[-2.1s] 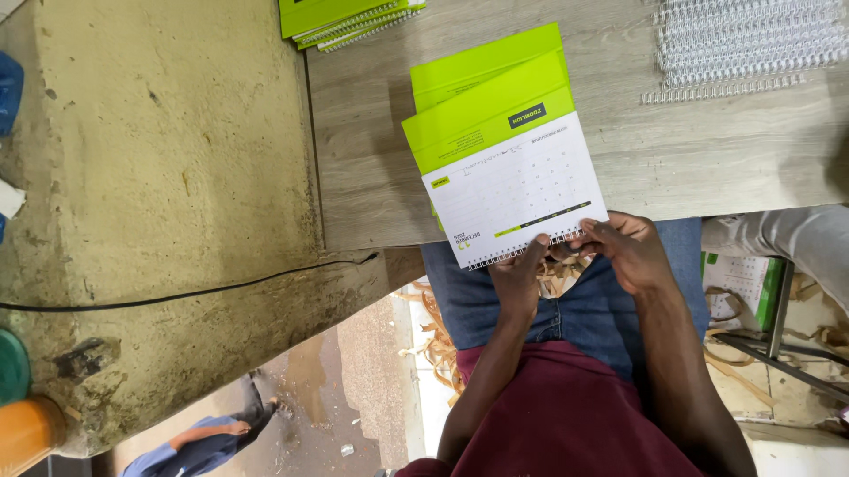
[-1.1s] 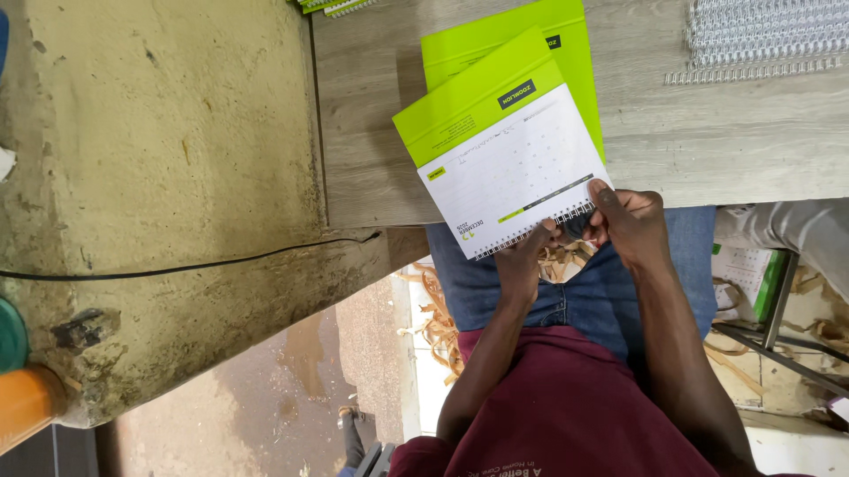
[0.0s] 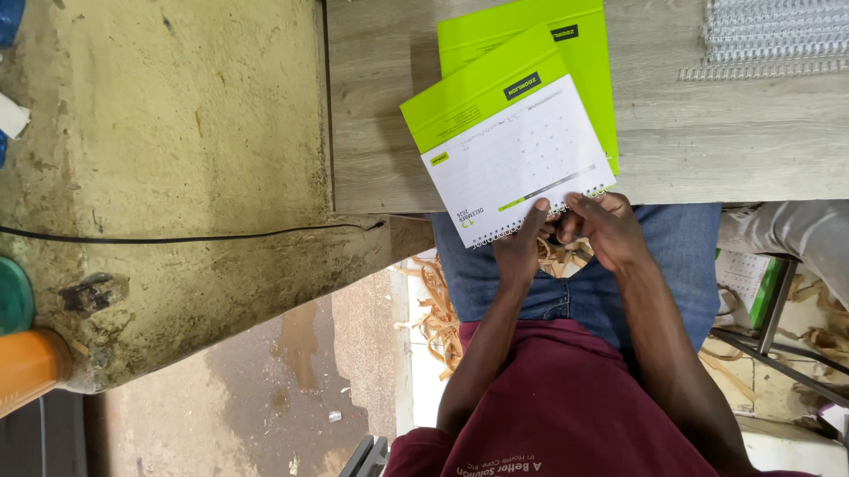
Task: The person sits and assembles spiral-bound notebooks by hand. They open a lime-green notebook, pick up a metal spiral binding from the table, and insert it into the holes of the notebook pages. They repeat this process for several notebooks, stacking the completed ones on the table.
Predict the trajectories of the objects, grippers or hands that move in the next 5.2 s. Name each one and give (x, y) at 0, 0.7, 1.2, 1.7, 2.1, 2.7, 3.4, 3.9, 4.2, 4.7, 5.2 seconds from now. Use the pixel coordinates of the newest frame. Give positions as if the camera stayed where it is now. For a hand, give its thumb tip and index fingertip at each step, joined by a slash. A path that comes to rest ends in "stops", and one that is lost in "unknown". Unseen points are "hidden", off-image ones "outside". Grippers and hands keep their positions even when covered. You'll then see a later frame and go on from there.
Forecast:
spiral-bound green and white calendar: (508, 135) (504, 138) (515, 146) outside outside outside stops
lime-green punched calendar cover: (488, 32) (488, 32) (488, 32) (488, 32) (488, 32) (569, 119) (589, 137) (542, 165) (542, 165) (542, 165) (519, 112)
set of white calendar pages: hidden hidden hidden hidden hidden outside outside (781, 94) (640, 94) (536, 170) (548, 157)
left hand: (539, 226)/(542, 231) (481, 224)/(483, 232) (494, 240)/(483, 236) outside outside (505, 216)/(521, 194) (516, 235)/(519, 214) (575, 260)/(568, 234) (573, 210)/(541, 167) (543, 212)/(545, 191) (448, 238)/(448, 239)
right hand: (568, 198)/(571, 220) (574, 191)/(567, 225) (538, 226)/(533, 255) (568, 231)/(556, 224) (690, 193)/(684, 187) (813, 144)/outside outside unknown

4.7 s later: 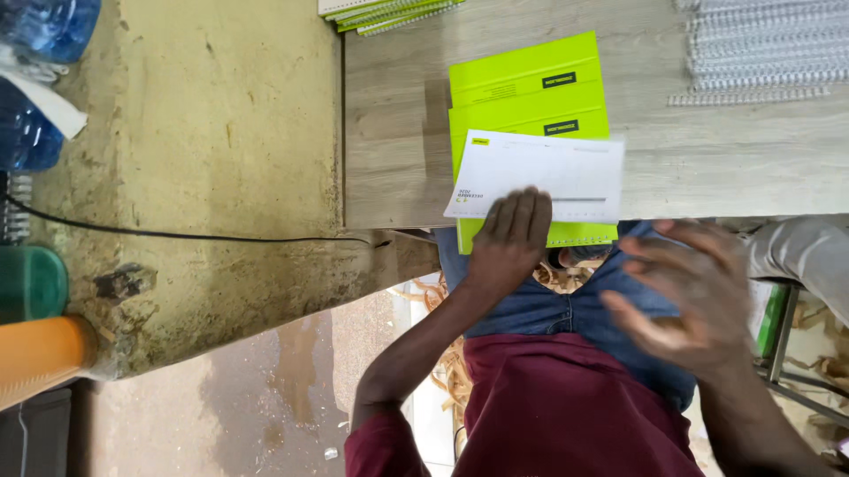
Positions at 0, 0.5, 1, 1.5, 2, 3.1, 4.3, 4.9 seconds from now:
lime-green punched calendar cover: (531, 119) (520, 112) (519, 128) (568, 93) (561, 68) (596, 68) (547, 86) (483, 24)
set of white calendar pages: (537, 175) (548, 166) (540, 189) (560, 189) (559, 141) (515, 145) (540, 143) (563, 111)
left hand: (544, 213)/(546, 194) (454, 243)/(454, 246) (487, 226)/(488, 215) (487, 213)/(486, 184) (495, 154)/(480, 135) (478, 179)/(454, 148) (478, 174)/(469, 167) (495, 172)/(489, 150)
right hand: (615, 278)/(630, 260) (615, 225)/(572, 199) (594, 236)/(563, 224) (669, 167)/(631, 151) (620, 132)/(625, 101) (626, 159)/(629, 143) (579, 137)/(601, 166) (633, 114)/(630, 75)

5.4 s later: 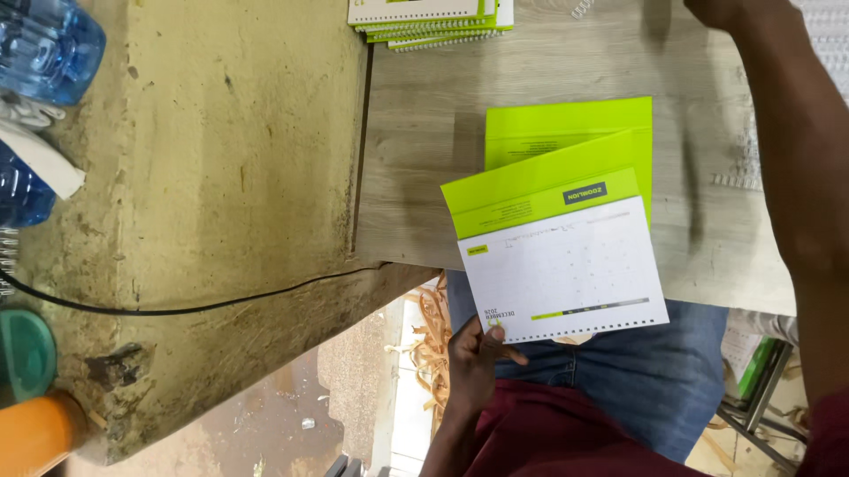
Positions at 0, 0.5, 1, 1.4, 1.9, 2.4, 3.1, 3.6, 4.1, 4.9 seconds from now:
lime-green punched calendar cover: (541, 188) (540, 188) (544, 185) (545, 184) (544, 186) (548, 184) (557, 186) (560, 180) (561, 178) (577, 166)
set of white calendar pages: (562, 270) (564, 264) (569, 257) (569, 256) (568, 258) (571, 253) (571, 256) (572, 254) (573, 252) (580, 245)
metal spiral binding: hidden (607, 106) (535, 342) (535, 339) (547, 336) (590, 315) (596, 318) (596, 315) (591, 315) (586, 308)
left hand: (502, 325)/(511, 314) (509, 319)/(518, 307) (513, 316)/(520, 300) (513, 313)/(519, 303) (519, 326)/(523, 310) (525, 327)/(519, 302) (520, 319)/(508, 293) (525, 316)/(522, 307) (534, 321)/(534, 322) (541, 306)/(543, 325)

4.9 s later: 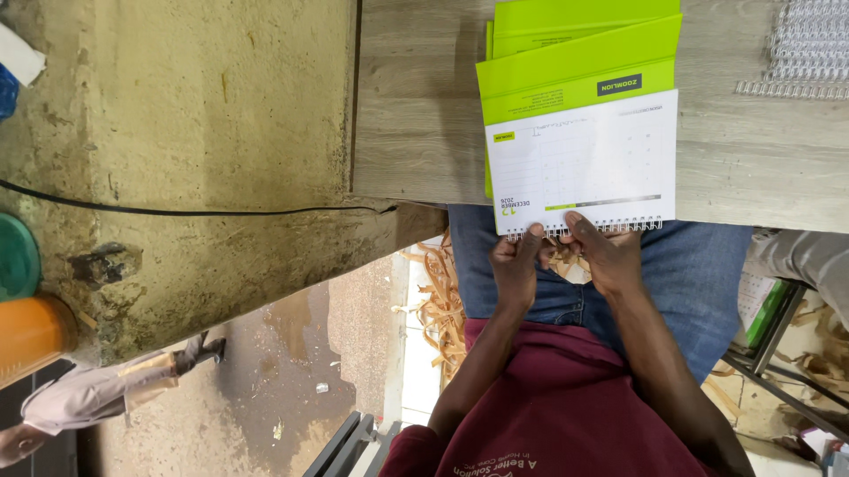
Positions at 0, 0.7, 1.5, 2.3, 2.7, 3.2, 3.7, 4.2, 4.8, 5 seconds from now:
lime-green punched calendar cover: (580, 74) (577, 66) (572, 73) (572, 69) (572, 72) (571, 74) (569, 77) (571, 74) (564, 89) (554, 109)
set of white calendar pages: (584, 163) (578, 158) (573, 164) (577, 156) (580, 157) (581, 158) (589, 154) (587, 157) (578, 174) (600, 180)
metal spiral binding: (590, 229) (577, 224) (568, 231) (577, 225) (580, 226) (585, 226) (597, 222) (583, 229) (596, 237) (621, 244)
left hand: (543, 231)/(546, 252) (580, 215)/(575, 252) (598, 228)/(590, 222) (628, 215)/(629, 224) (607, 214)/(603, 237) (519, 227)/(520, 227) (538, 229)/(540, 234) (532, 226)/(529, 224) (544, 238)/(538, 228) (576, 266)/(571, 244)
right hand: (567, 210)/(569, 243) (583, 208)/(588, 235) (646, 208)/(638, 220) (657, 194)/(644, 237) (629, 203)/(626, 228) (633, 205)/(633, 220) (558, 225)/(561, 251) (604, 213)/(598, 240) (650, 206)/(637, 244) (662, 220)/(651, 203)

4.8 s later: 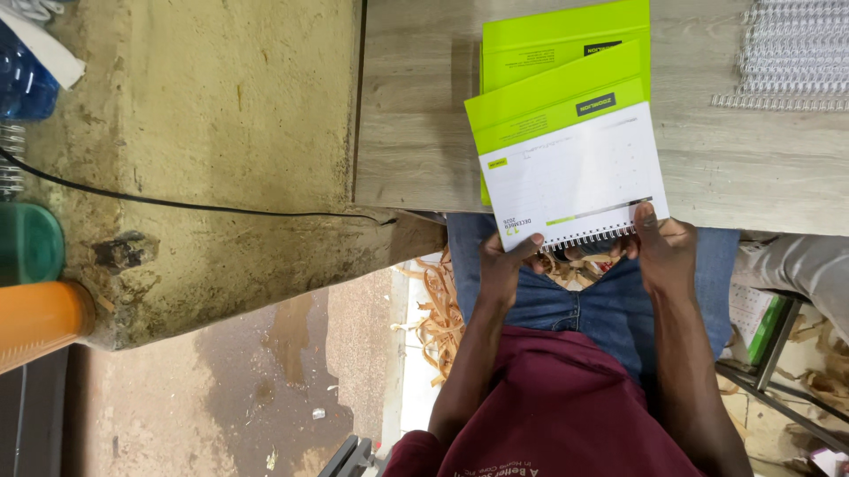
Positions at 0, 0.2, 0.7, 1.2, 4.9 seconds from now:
lime-green punched calendar cover: (557, 99) (549, 118) (503, 236) outside hidden
set of white calendar pages: (573, 179) (593, 184) (594, 169) hidden hidden
metal spiral binding: (592, 238) (616, 244) hidden hidden hidden
lime-green punched calendar cover: (557, 40) (557, 40) (557, 40) (557, 40) (602, 151)
left hand: (541, 239)/(536, 230) (573, 267)/(569, 247) (494, 209)/(485, 190) outside (518, 245)/(525, 235)
right hand: (642, 208)/(632, 246) (653, 219)/(643, 205) (739, 118)/(708, 106) (767, 186)/(756, 194) (670, 279)/(664, 276)

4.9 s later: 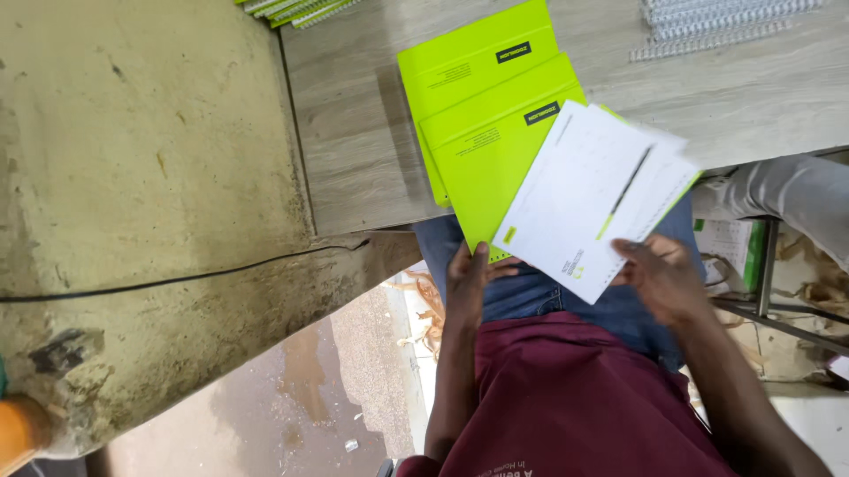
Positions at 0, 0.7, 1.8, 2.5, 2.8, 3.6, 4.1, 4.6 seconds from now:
lime-green punched calendar cover: (497, 152) (535, 135) (538, 126) (646, 1) (632, 119) (565, 42) (537, 93) (558, 200)
set of white calendar pages: (590, 201) (544, 233) (523, 149) (512, 86) (506, 170) (482, 137) (516, 144) hidden
left hand: (474, 247)/(481, 235) (482, 247)/(465, 220) (461, 166)/(443, 164) (464, 191)/(414, 138) (475, 199)/(468, 179) (453, 181)/(438, 151) (434, 165)/(434, 144) (453, 217)/(451, 192)
right hand: (626, 244)/(621, 242) (605, 205)/(599, 193) (574, 127)/(599, 147) (565, 137)/(563, 92) (716, 144)/(648, 131) (650, 178)/(612, 162) (581, 120)/(597, 115) (601, 169)/(572, 133)

